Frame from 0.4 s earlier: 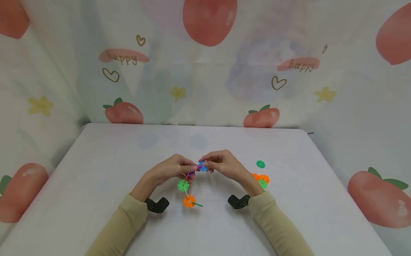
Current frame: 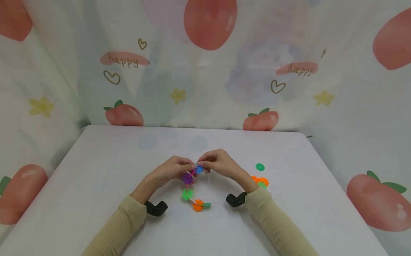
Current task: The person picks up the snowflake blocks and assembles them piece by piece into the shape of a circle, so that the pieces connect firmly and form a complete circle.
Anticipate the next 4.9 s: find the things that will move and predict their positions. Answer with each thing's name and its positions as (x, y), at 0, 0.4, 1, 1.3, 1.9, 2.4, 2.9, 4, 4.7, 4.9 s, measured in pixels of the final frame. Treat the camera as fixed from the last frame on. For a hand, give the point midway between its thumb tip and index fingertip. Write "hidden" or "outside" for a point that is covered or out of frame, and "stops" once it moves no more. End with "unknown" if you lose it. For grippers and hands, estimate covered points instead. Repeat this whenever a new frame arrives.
multicolored snowflake block chain: (187, 188) (182, 190) (179, 190) (179, 189) (178, 189) (179, 189) (180, 189) (185, 190) (181, 188) (181, 187)
blue snowflake block: (199, 169) (191, 168) (185, 166) (185, 166) (186, 166) (186, 166) stops
dark green snowflake block: (260, 167) (260, 167) (260, 167) (260, 167) (256, 165) (233, 163) (209, 165) (195, 165) stops
left hand: (204, 169) (198, 168) (191, 166) stops
right hand: (206, 164) (224, 163) (263, 163) (270, 164) (266, 164) (241, 162) (218, 163) (204, 166) stops

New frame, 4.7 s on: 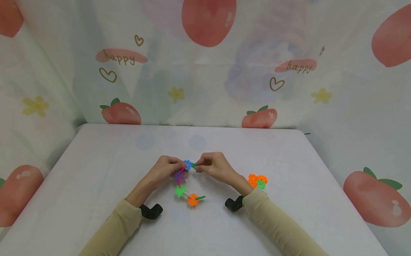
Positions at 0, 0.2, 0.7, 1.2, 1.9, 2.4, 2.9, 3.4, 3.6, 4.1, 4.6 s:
multicolored snowflake block chain: (180, 187) (180, 186) (181, 188) (189, 191) (187, 193) stops
blue snowflake block: (187, 165) (188, 164) (189, 166) (190, 168) (185, 173) (184, 172) (183, 172) (184, 173) stops
orange snowflake block: (253, 183) (253, 183) (253, 183) (253, 183) (253, 183) (253, 183) (232, 172) (210, 166) (204, 165) (198, 164) (197, 165)
right hand: (203, 168) (204, 167) (203, 167) (205, 164) (246, 168) (259, 182) (240, 171) (218, 165) (212, 163) (207, 162) (205, 163)

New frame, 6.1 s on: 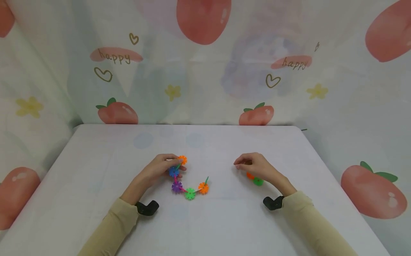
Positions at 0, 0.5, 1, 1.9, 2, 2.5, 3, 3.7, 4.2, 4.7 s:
orange snowflake block: (250, 176) (251, 174) (243, 173) (201, 162) (197, 162) (190, 161) (191, 155) stops
right hand: (243, 166) (258, 173) (248, 168) (210, 162) (207, 162) (199, 163) (200, 155) (218, 160) (247, 168) (268, 176)

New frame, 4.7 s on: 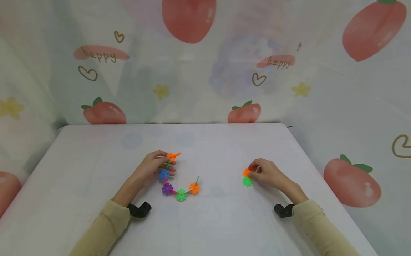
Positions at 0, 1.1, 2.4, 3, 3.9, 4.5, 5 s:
dark green snowflake block: (168, 165) (167, 167) (167, 168) (168, 168) (166, 171) stops
orange snowflake block: (171, 157) (172, 160) (173, 163) (174, 163) (171, 165) (166, 165) (167, 164)
orange snowflake block: (247, 173) (196, 157) (184, 159) (186, 158) (184, 161) (179, 158) (179, 157)
right hand: (256, 172) (205, 156) (194, 158) (186, 159) (180, 164) (174, 163) (178, 160)

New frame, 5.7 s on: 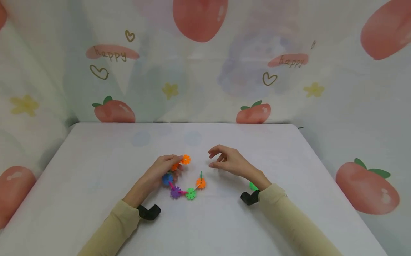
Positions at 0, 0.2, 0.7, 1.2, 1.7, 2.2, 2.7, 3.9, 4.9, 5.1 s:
light green snowflake block: (253, 186) (253, 186) (253, 186) (248, 183) (220, 167) (201, 157) (192, 157) (187, 155) stops
right hand: (217, 159) (229, 162) (256, 177) (254, 182) (228, 166) (210, 157) (200, 157) (236, 152) (215, 153) (199, 155)

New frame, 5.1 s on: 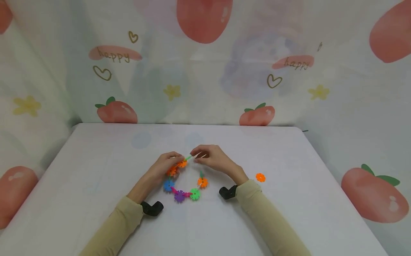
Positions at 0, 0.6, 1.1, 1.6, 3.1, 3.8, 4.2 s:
right hand: (202, 158) (199, 161) (199, 161) (199, 160) (195, 166) (210, 163) (239, 168)

